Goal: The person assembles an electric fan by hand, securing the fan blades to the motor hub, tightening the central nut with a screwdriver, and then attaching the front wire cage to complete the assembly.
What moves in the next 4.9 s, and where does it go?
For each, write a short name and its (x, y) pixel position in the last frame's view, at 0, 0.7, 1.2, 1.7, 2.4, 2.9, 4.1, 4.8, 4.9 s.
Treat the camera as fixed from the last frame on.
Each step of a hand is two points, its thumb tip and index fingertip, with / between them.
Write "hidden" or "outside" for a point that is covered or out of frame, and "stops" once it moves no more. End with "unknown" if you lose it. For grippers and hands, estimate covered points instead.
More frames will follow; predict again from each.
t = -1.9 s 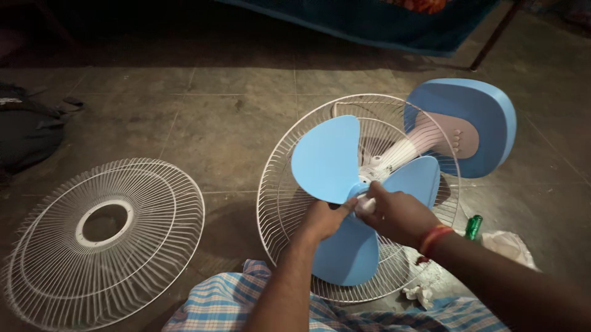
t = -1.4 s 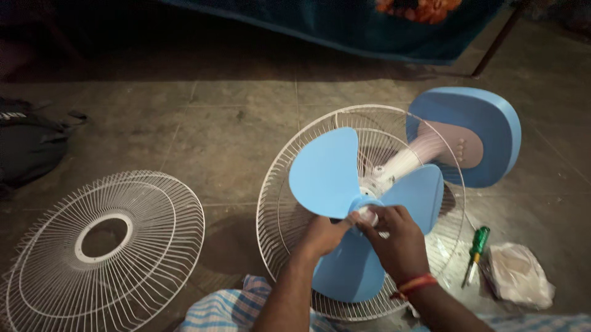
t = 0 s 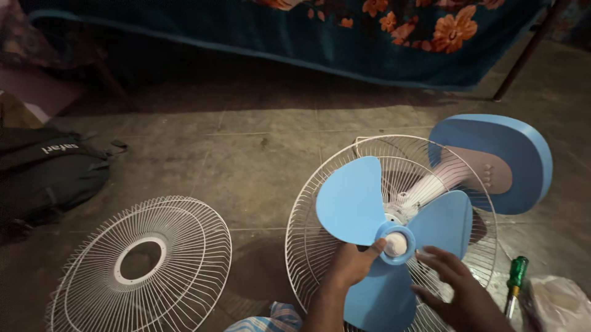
white wire front fan cage: (140, 261) (140, 261) (140, 261) (140, 261) (126, 248) (126, 161) (392, 245) (393, 258) (392, 255)
left hand: (382, 242)/(366, 229) (377, 241)/(364, 231) (383, 243)/(369, 238) (243, 221)/(242, 236) (172, 277)/(137, 259) (206, 213)/(157, 194) (420, 327)/(400, 266) (419, 281)/(402, 247) (400, 251)/(376, 226)
right hand: (408, 290)/(412, 253) (430, 265)/(434, 259) (404, 278)/(415, 257) (410, 265)/(424, 247) (400, 271)/(414, 253) (412, 273)/(429, 258) (541, 232)/(510, 235) (484, 233)/(475, 249) (487, 234)/(478, 250)

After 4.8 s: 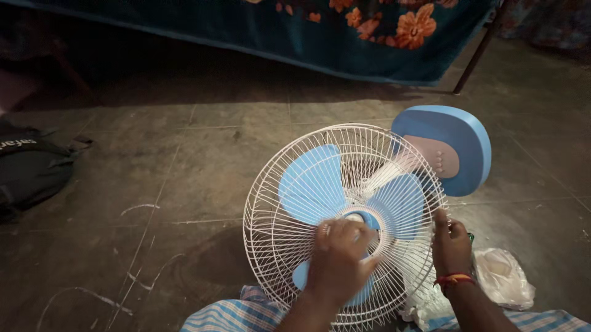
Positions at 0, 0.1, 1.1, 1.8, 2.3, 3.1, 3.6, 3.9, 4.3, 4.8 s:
white wire front fan cage: (356, 232) (360, 233) (360, 236) (362, 233) (370, 230) (369, 229) (368, 225) stops
left hand: (379, 252)/(364, 223) (362, 226)/(341, 204) (247, 200)/(252, 218) (250, 198)/(256, 217) (258, 199)/(256, 211) (259, 200)/(257, 213) (263, 197)/(257, 199) (261, 197)/(254, 199) (263, 195)/(252, 193) (264, 193)/(255, 191)
right hand: (441, 210)/(435, 226) (444, 211)/(438, 227) (447, 209)/(439, 220) (449, 207)/(442, 218) (453, 203)/(448, 213) (449, 202)/(445, 208) (447, 200)/(445, 208) (444, 199)/(443, 211) (445, 200)/(444, 209) (441, 204)/(446, 212)

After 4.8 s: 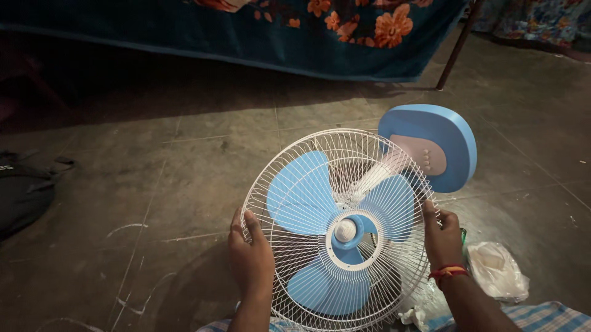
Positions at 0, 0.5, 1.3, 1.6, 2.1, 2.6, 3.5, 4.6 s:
crumpled white tissue: (414, 317) (414, 317) (414, 317) (417, 321) (330, 236) (330, 265) (325, 250) (320, 250)
left hand: (249, 213)/(241, 210) (251, 217)/(240, 211) (284, 215)/(239, 225) stops
right hand: (428, 206)/(435, 212) (428, 207)/(435, 209) (457, 313)/(445, 300) (425, 318)/(433, 314) (340, 237)/(336, 226) (336, 271)/(332, 261) (337, 246)/(332, 244) (331, 246)/(338, 240)

